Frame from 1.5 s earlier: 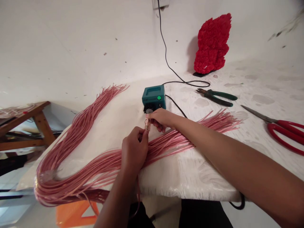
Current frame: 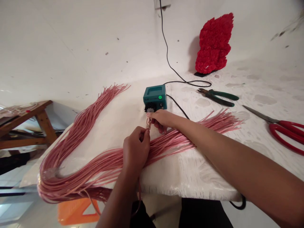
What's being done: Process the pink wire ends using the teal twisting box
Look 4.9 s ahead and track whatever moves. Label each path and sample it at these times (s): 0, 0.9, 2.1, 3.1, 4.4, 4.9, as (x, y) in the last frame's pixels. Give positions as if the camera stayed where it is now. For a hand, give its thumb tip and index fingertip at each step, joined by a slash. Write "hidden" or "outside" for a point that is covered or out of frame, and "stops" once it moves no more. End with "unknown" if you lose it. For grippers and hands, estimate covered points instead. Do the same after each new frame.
single pink wire: (139, 189) (140, 190) (140, 191) (122, 177) outside outside
left hand: (147, 131)/(148, 136) (148, 131)/(149, 136) (147, 132)/(147, 138) (119, 180)/(125, 189) outside outside
right hand: (146, 114)/(151, 123) (165, 102)/(162, 97) (165, 104)/(159, 100) (165, 106)/(161, 101) (167, 112)/(161, 98) (166, 111)/(161, 98)

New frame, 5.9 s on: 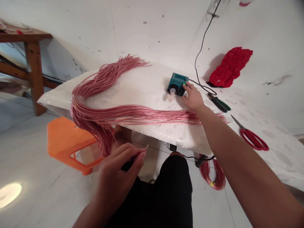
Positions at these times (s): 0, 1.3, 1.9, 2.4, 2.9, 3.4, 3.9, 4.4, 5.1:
single pink wire: (145, 150) (147, 163) (144, 161) (145, 169) (145, 173) (144, 173) (154, 181) (151, 185) (149, 173)
left hand: (145, 153)/(147, 159) (148, 171)/(154, 158) (140, 163)/(140, 164) (144, 168)/(140, 171) (142, 168)/(138, 171) (138, 164)/(137, 167) (149, 185)/(156, 181) (149, 182)/(163, 170) (149, 176)/(149, 182)
right hand: (182, 96)/(183, 85) (183, 97)/(182, 85) (157, 154)/(146, 146) (145, 175)/(143, 172) (147, 178)/(145, 173) (155, 171)/(151, 168) (155, 177)/(154, 177) (151, 177)/(152, 180) (151, 178)/(152, 183)

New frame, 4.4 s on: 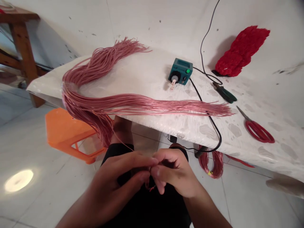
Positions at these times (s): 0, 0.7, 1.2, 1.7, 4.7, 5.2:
single pink wire: (149, 177) (148, 165) (148, 170) (148, 174) hidden hidden
left hand: (147, 174)/(162, 163) (147, 169)/(146, 174) (148, 169)/(149, 173) (150, 176)/(145, 184) unknown
right hand: (149, 170)/(151, 172) (149, 170)/(150, 176) (149, 174)/(147, 177) (152, 173)/(150, 177) (181, 155)/(177, 149) (183, 148)/(176, 145)

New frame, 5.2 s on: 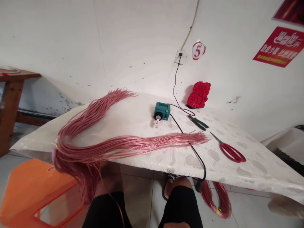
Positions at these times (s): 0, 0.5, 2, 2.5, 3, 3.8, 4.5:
single pink wire: hidden hidden (139, 171) (136, 173) (139, 170) (142, 164) (146, 161)
right hand: (177, 185)/(170, 183) (170, 161)/(175, 172) (155, 116)/(158, 126) (156, 116)/(159, 124) (157, 117)/(159, 125) (157, 117)/(157, 126) (160, 116)/(160, 124)

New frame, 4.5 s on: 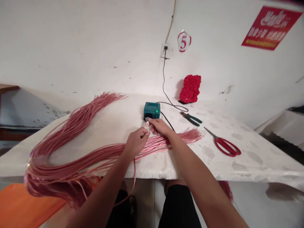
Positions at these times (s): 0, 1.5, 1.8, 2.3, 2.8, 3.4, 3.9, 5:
left hand: (149, 133)/(148, 137) (148, 139)/(148, 143) (147, 139)/(146, 143) (147, 134)/(146, 138) (146, 133)/(146, 137) (148, 134)/(148, 137) (147, 135)/(147, 138) (146, 133)/(145, 138)
right hand: (148, 118)/(150, 126) (147, 124)/(149, 130) (144, 123)/(148, 132) (145, 120)/(148, 129) stops

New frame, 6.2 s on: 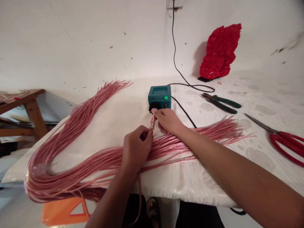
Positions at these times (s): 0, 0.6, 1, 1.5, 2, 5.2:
single pink wire: (140, 189) (140, 192) (140, 192) (139, 187) (137, 189) (156, 170)
left hand: (150, 131)/(151, 136) (150, 133)/(151, 137) (150, 133)/(150, 139) (150, 135)/(150, 140) (154, 140)/(155, 146) (105, 185)/(111, 182)
right hand: (152, 109)/(158, 122) (159, 105)/(165, 115) (161, 104)/(167, 113) (161, 104)/(165, 114) (166, 98)/(166, 109) (284, 142)/(280, 153)

